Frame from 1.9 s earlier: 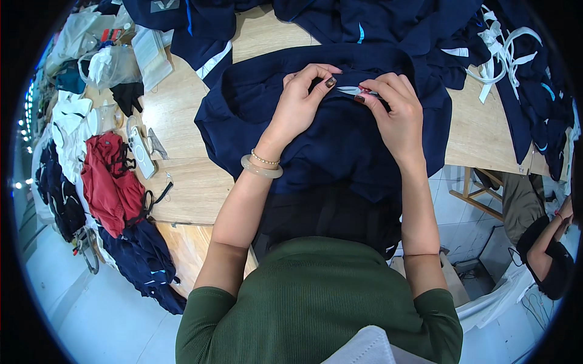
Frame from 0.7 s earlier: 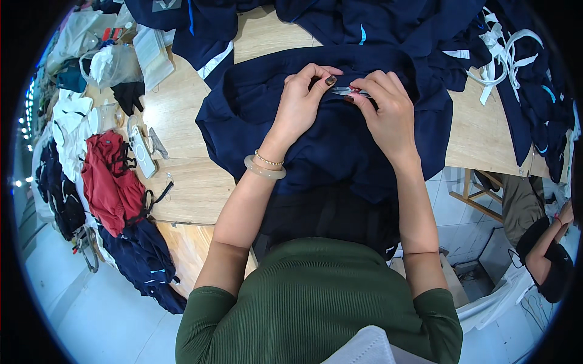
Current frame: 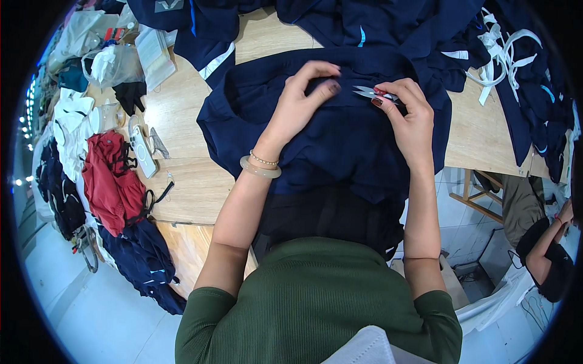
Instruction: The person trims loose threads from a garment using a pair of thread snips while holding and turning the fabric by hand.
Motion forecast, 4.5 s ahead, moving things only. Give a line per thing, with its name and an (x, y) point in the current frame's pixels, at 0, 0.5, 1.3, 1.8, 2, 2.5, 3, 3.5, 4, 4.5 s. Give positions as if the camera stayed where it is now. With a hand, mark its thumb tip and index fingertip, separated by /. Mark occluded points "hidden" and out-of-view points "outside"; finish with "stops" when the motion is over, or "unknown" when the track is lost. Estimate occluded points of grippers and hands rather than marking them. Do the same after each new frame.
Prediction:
red-handled thread snips: (377, 94) (373, 103) (364, 98) (370, 94) (365, 98) (357, 97) (361, 92) (383, 86) (379, 84) (372, 86)
left hand: (333, 88)/(335, 78) (337, 93)/(335, 91) (336, 88)/(335, 84) (327, 103)/(328, 93) (327, 96)/(327, 92) (326, 87)/(327, 90) (320, 79)/(320, 77) (307, 63)/(315, 64) (325, 90)/(326, 83) (324, 93)/(331, 82)
right hand: (377, 99)/(381, 89) (371, 106)/(376, 97) (361, 102)/(365, 93) (369, 99)/(373, 90) (365, 102)/(368, 91) (357, 101)/(360, 91) (362, 97)/(365, 88) (380, 89)/(381, 81) (373, 90)/(378, 78) (366, 94)/(376, 82)

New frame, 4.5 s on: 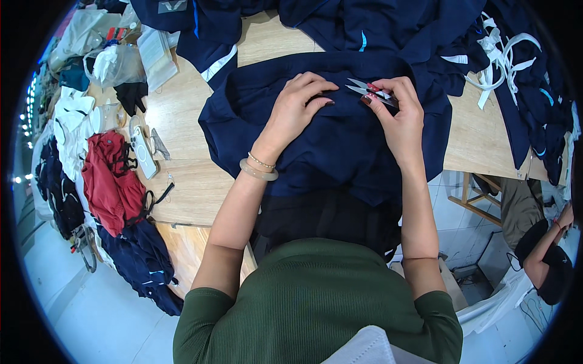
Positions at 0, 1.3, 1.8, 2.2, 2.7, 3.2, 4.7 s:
red-handled thread snips: (373, 90) (356, 95) (384, 87) (389, 81) (393, 98) (361, 111) (371, 102)
navy blue trousers: (329, 136) (328, 136) (328, 135) (329, 134) (339, 132) (345, 134) (338, 137)
left hand: (325, 97)/(332, 86) (326, 95)/(327, 90) (258, 77)/(252, 60) (330, 118)/(339, 113) (325, 110)/(335, 113) stops
right hand: (367, 98)/(377, 87) (354, 100)/(361, 91) (378, 95)/(385, 84) (387, 89)/(389, 77) (375, 93)/(370, 86) (364, 105)/(358, 92) (369, 115)/(371, 93)

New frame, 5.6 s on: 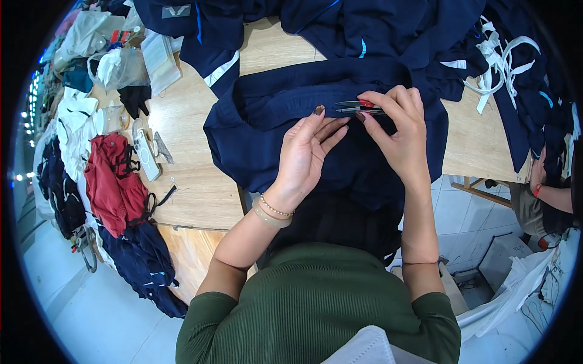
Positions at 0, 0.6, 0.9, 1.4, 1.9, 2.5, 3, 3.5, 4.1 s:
red-handled thread snips: (363, 106) (374, 90) (364, 127) (393, 102) (393, 99) (376, 108) (370, 108) (368, 109) (372, 105)
right hand: (363, 117)/(363, 98) (352, 110)/(358, 85) (352, 117)/(344, 102) (371, 94)/(369, 89) (365, 91)/(375, 85) (372, 117)/(387, 107) (366, 117)/(380, 105) (365, 117)/(379, 106) (369, 112)/(383, 104)

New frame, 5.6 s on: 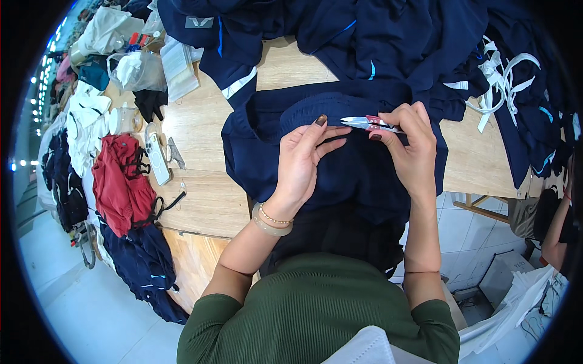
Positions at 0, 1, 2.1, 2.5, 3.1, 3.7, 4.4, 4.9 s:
red-handled thread snips: (372, 123) (353, 138) (399, 144) (357, 147) (392, 73) (460, 85) (370, 125) (473, 115)
left hand: (317, 122)/(335, 127) (316, 120)/(333, 129) (311, 116)/(326, 122) (313, 121)/(327, 129) (313, 127)/(324, 138) (312, 126)/(325, 134) (321, 122)/(329, 131) (311, 171)/(319, 171)
right hand: (372, 129)/(383, 119) (357, 133)/(356, 108) (379, 128)/(379, 123) (357, 139)/(352, 110) (395, 80)/(370, 79) (440, 73)/(422, 68) (366, 132)/(375, 115) (475, 113)/(466, 103)

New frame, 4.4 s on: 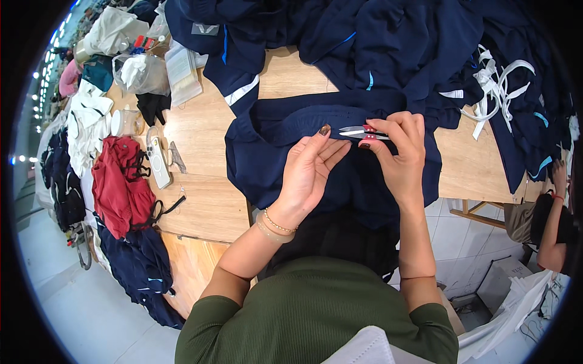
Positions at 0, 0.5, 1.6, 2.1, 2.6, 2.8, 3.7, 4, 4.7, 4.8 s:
red-handled thread snips: (367, 133) (467, 122) hidden (449, 110) (471, 118) (418, 120) (336, 115) (291, 116) (258, 111) (258, 111)
navy blue trousers: (340, 167) (335, 156) (338, 161) (338, 156) (338, 160) (329, 160) (320, 161) (319, 161) stops
left hand: (321, 130)/(328, 138) (310, 178)/(318, 178) (170, 117)/(177, 108) (233, 101)/(242, 103) (241, 111)/(242, 106) (301, 149)/(299, 133) (249, 126)/(245, 124) (239, 118)/(239, 113) (236, 113)/(235, 110) (237, 113)/(236, 111)
right hand: (364, 140)/(373, 124) (469, 120)/(461, 111) (501, 130)/(497, 119) (438, 110)/(435, 104) (454, 113)/(452, 105) (413, 119)/(407, 113) (341, 128)/(338, 119) (293, 122)/(299, 113) (260, 114)/(269, 109) (259, 113)/(268, 110)

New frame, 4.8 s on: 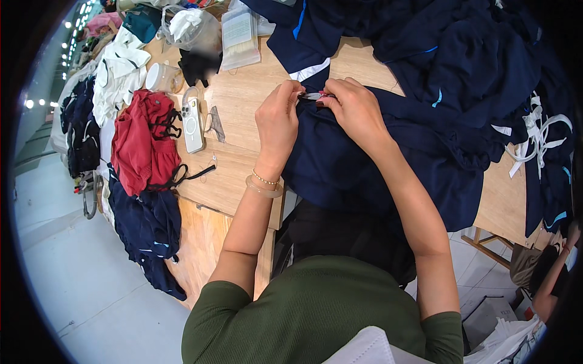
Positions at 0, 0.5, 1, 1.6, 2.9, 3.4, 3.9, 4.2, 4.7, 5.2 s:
red-handled thread snips: (321, 96) (322, 93) (464, 98) (511, 178) (486, 183) (473, 184) stops
navy blue trousers: (369, 162) (370, 161) (374, 158) (392, 164) (385, 157) stops
left hand: (297, 92)/(297, 89) (269, 87)/(272, 87) (294, 106)/(299, 99) (283, 90)/(283, 86) (464, 156)/(463, 154) (460, 158)/(460, 158) (458, 157)/(459, 159) (458, 152)/(460, 155) (452, 163)/(451, 162) (450, 169)/(450, 170)
right hand: (321, 98)/(331, 97) (328, 96)/(336, 93) (467, 100)/(462, 94) (506, 167)/(503, 164) (494, 179)/(483, 182) (481, 177)/(469, 187) (481, 175)/(469, 184) (482, 175)/(470, 184) (477, 174)/(467, 185) (476, 174)/(467, 185)

